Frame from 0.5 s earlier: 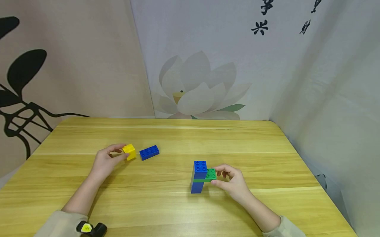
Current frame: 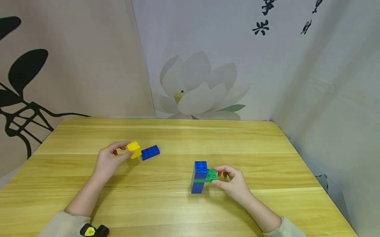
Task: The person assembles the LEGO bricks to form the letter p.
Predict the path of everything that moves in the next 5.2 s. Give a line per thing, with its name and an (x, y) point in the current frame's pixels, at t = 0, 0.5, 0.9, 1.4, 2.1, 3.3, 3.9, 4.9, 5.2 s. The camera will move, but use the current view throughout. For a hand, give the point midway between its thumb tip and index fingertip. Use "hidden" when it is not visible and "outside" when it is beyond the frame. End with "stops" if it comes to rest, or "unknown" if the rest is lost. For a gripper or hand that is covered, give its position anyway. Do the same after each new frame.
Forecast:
yellow square brick: (134, 150) (144, 152) (152, 154) (163, 157) (179, 153) (214, 158) (219, 164) (219, 170) (218, 170)
left hand: (129, 147) (139, 149) (146, 152) (158, 155) (175, 152) (208, 155) (213, 162) (214, 168) (214, 168)

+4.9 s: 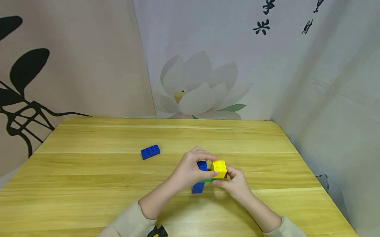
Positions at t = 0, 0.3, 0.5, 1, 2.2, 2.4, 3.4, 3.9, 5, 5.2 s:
left hand: (214, 167) (214, 168) (214, 168) (213, 168) (192, 157) (184, 157) (156, 147) (150, 147) (145, 151) (145, 152)

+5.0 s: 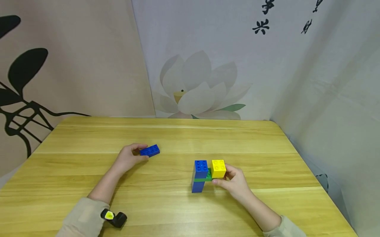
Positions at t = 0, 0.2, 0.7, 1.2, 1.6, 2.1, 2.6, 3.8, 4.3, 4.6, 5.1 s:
flat blue 2x4 brick: (150, 151) (150, 151) (150, 151) (156, 147) (162, 148) (169, 151) (180, 151) (207, 158) (208, 161) stops
left hand: (144, 151) (144, 152) (145, 151) (150, 148) (156, 149) (163, 151) (174, 152) (201, 159) (203, 162) stops

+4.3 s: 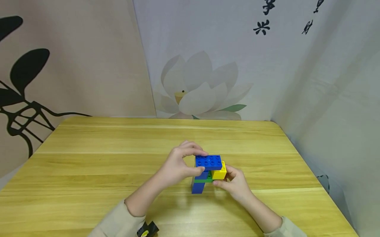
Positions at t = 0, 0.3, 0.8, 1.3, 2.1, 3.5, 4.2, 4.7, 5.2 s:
left hand: (203, 163) (203, 163) (203, 164) (203, 164) (202, 165) (206, 168) (204, 166) (198, 164) (194, 157)

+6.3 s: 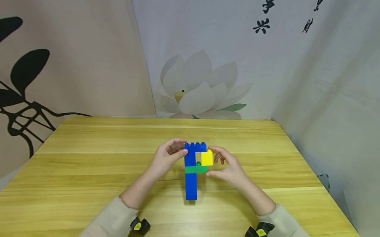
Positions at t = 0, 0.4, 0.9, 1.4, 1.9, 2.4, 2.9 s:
left hand: (184, 146) (182, 147) (183, 154) (184, 157) stops

